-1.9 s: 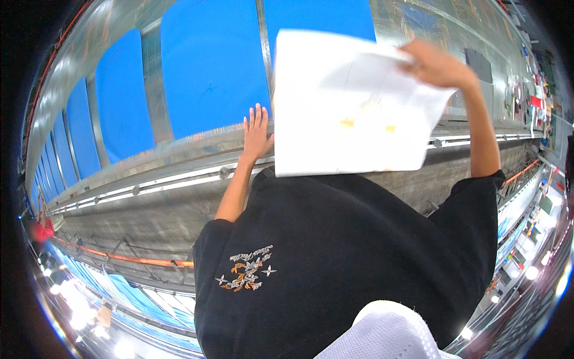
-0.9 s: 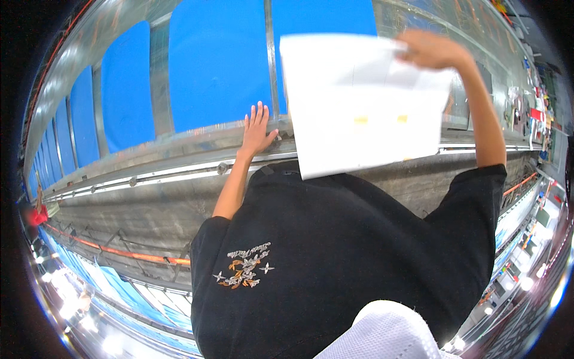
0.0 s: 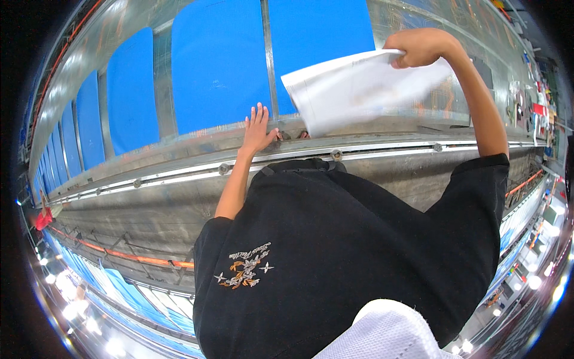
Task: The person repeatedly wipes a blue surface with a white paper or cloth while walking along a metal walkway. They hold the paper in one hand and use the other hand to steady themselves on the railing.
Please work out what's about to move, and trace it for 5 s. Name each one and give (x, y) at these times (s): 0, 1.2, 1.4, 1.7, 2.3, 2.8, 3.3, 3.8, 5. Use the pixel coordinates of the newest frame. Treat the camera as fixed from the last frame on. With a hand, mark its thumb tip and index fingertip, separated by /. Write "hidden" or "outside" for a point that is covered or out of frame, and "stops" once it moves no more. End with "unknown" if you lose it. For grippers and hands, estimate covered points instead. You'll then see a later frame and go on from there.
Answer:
white folded paper sheet with yellow stains: (363, 88) (395, 19) (359, 39) (418, 23) hidden hidden hidden (197, 8) (173, 70)
right hand: (396, 53)/(391, 43) (408, 6)/outside (395, 48)/(388, 36) (417, 4)/outside outside outside outside (185, 1)/outside (192, 60)/(187, 54)

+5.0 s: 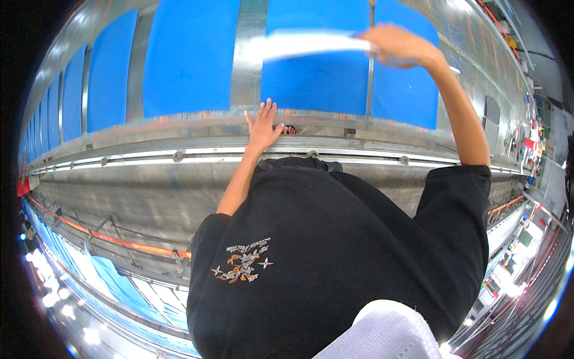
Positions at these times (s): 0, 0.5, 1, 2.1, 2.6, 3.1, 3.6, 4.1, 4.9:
white folded paper sheet with yellow stains: (336, 43) (340, 21) (346, 3) outside outside outside outside outside (149, 62)
left hand: (280, 126)/(273, 106) (281, 124)/(274, 103) (282, 123)/(275, 102) (194, 119)/(179, 106) (171, 125)/(159, 110) (162, 124)/(158, 112) (162, 124)/(159, 112) (165, 124)/(162, 113) (169, 130)/(162, 114)
right hand: (377, 50)/(362, 39) (368, 41)/(359, 29) (368, 31)/(366, 18) (199, 21)/(210, 2) (169, 6)/outside (157, 10)/(160, 2) (143, 15)/(145, 6) (147, 16)/(148, 11) (152, 23)/(164, 10)

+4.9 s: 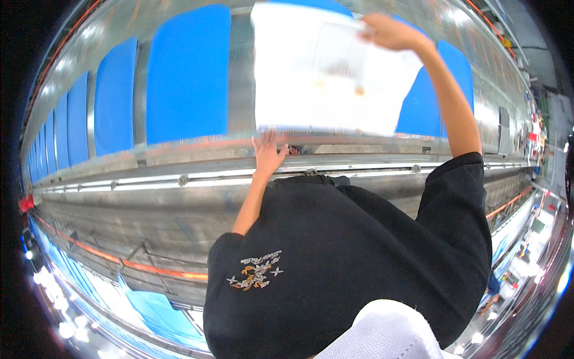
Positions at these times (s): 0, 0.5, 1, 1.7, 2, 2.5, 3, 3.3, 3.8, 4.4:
white folded paper sheet with yellow stains: (330, 72) (330, 80) (337, 93) (305, 6) (188, 82) (163, 73) (148, 46) (179, 47) (173, 74) (174, 19)
left hand: (284, 147)/(273, 129) (291, 143)/(282, 125) (287, 146)/(279, 126) (246, 145)/(237, 132) (193, 145)/(181, 134) (185, 146)/(176, 136) (182, 140)/(174, 128) stops
right hand: (357, 36)/(356, 27) (355, 39)/(352, 28) (360, 51)/(359, 40) outside (200, 66)/(199, 51) (184, 64)/(181, 56) (175, 46)/(171, 38) (195, 11)/outside (180, 29)/(187, 12) outside

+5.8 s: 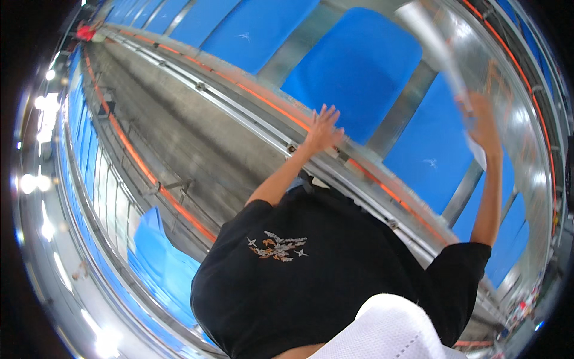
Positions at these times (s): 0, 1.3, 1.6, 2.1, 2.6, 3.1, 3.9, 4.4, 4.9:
white folded paper sheet with yellow stains: (444, 63) (359, 50) (362, 20) (404, 10) outside outside (207, 31) (218, 10) (218, 3)
left hand: (341, 132)/(338, 113) (298, 112)/(303, 94) (297, 111)/(302, 94) unknown
right hand: (461, 101)/(464, 90) (402, 30)/(417, 25) (395, 49)/(387, 36) (407, 39)/(401, 22) (427, 24)/(431, 15) (417, 9)/(425, 6) (223, 4)/(230, 2) outside outside

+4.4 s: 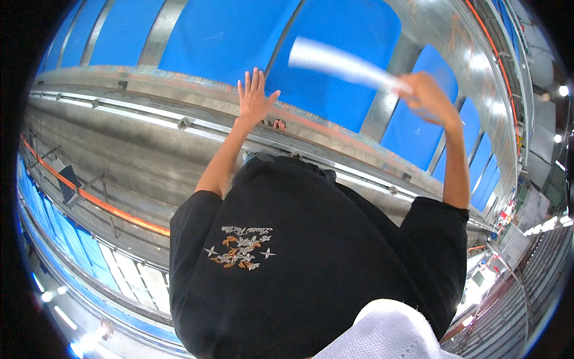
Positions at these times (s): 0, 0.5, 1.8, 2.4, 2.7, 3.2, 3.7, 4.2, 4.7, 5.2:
white folded paper sheet with yellow stains: (359, 70) (358, 55) (355, 88) (403, 63) (344, 60) outside outside outside outside outside
left hand: (276, 93)/(262, 72) (274, 99)/(263, 75) (270, 103)/(263, 80) (270, 112)/(262, 89) (257, 91)/(246, 71) (181, 66)/(176, 50) (175, 80)/(171, 60) stops
right hand: (405, 84)/(404, 76) (400, 76)/(396, 67) (420, 72)/(428, 62) (453, 69)/(460, 62) (392, 76)/(394, 67) outside outside outside outside outside

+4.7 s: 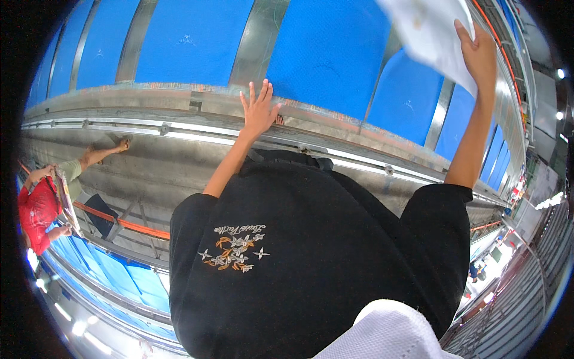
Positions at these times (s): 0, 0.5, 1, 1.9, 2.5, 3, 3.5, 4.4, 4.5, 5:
white folded paper sheet with yellow stains: (435, 31) (397, 33) (381, 45) (322, 99) (154, 51) (147, 12) outside (165, 2) outside outside
left hand: (278, 105)/(269, 84) (280, 104)/(271, 83) (281, 107)/(271, 84) (253, 108)/(246, 92) (157, 94)/(153, 78) (155, 99)/(151, 80) stops
right hand: (452, 26)/(454, 21) (441, 35)/(440, 33) (434, 43)/(437, 41) (380, 79)/(378, 70) (173, 24)/(179, 16) (165, 6)/(161, 0) outside outside unknown

